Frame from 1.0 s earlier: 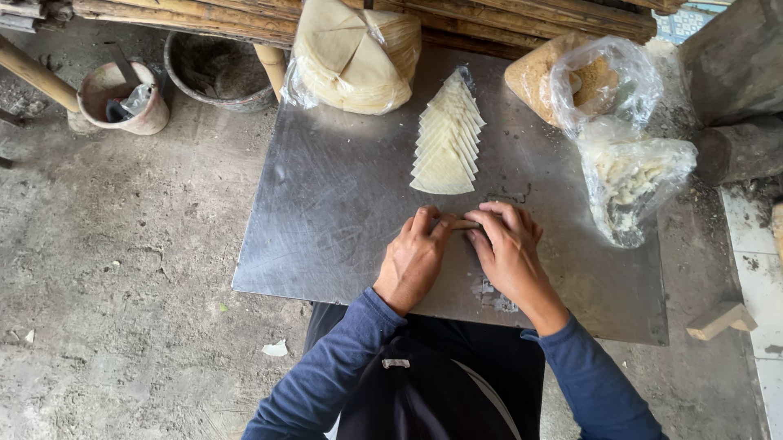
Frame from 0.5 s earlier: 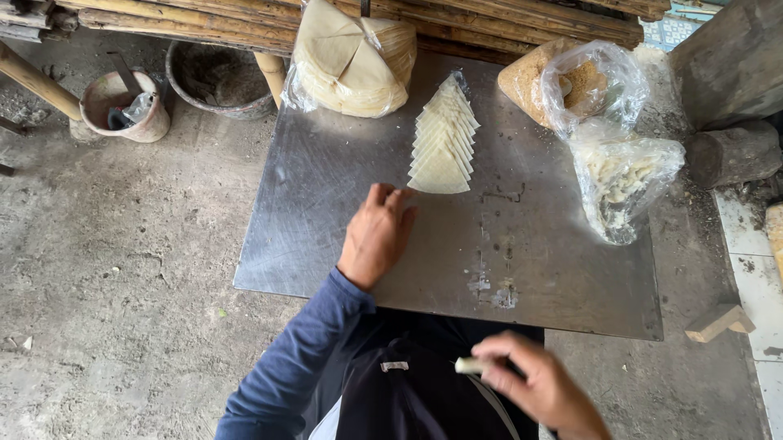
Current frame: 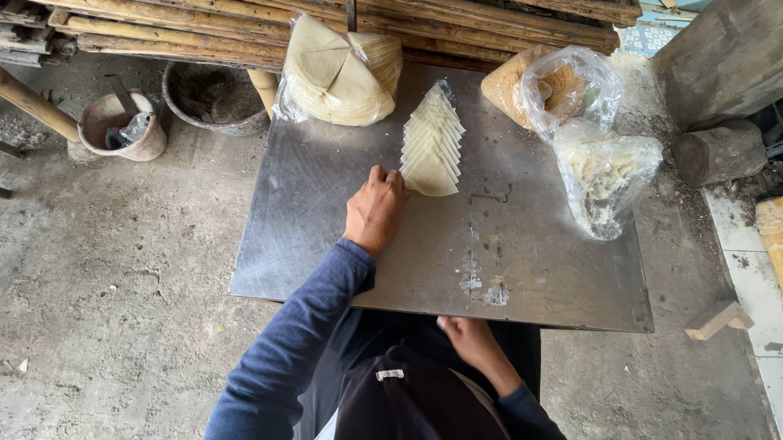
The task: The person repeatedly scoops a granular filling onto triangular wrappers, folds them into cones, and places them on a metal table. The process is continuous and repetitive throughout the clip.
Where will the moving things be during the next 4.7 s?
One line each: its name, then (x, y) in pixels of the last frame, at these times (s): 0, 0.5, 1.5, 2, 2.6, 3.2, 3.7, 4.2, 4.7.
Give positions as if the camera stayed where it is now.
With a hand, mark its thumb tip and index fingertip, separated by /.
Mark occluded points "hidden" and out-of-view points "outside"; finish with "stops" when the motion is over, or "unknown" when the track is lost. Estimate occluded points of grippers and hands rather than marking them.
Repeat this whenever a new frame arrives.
triangular pastry wrapper: (429, 178) (431, 175) (453, 224) (452, 244) stops
white plastic spoon: (546, 89) (546, 89) (546, 89) (546, 89) (545, 91) (546, 91) (554, 99) (581, 105) (469, 241)
left hand: (408, 191)/(396, 186) (411, 183)/(403, 179) (430, 230)/(430, 221) (432, 247)/(424, 234) (430, 246)/(424, 237) (430, 246)/(425, 239) (431, 246)/(424, 238) (427, 250)/(419, 240) (423, 247)/(415, 241)
right hand: (441, 322)/(445, 314) (431, 215)/(440, 192) (450, 250)/(446, 237) (534, 171)/(533, 160) (540, 114)/(550, 107) (567, 106)/(572, 88) (573, 109)/(572, 110) (606, 128)/(600, 123) (502, 252)/(496, 245)

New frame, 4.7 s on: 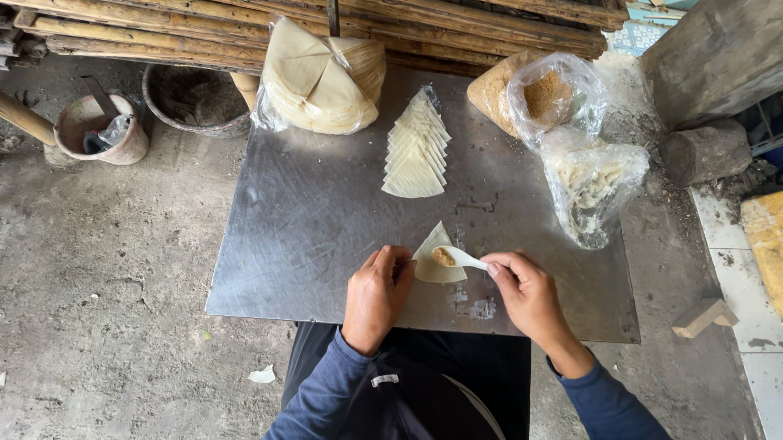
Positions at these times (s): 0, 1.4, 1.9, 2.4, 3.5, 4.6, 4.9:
white plastic spoon: (459, 258) (444, 260) (534, 177) (544, 114) stops
left hand: (412, 263)/(404, 256) (410, 263)/(408, 255) (410, 262)/(407, 254) (412, 262)/(410, 254) (427, 272)/(423, 263) (427, 275)/(431, 261) (435, 276)/(432, 264)
right hand: (492, 266)/(486, 259) (484, 278)/(477, 264) (576, 207)/(574, 197) (515, 182)/(515, 161) (453, 273)/(454, 262) (445, 286)/(443, 267) (453, 277)/(449, 266)

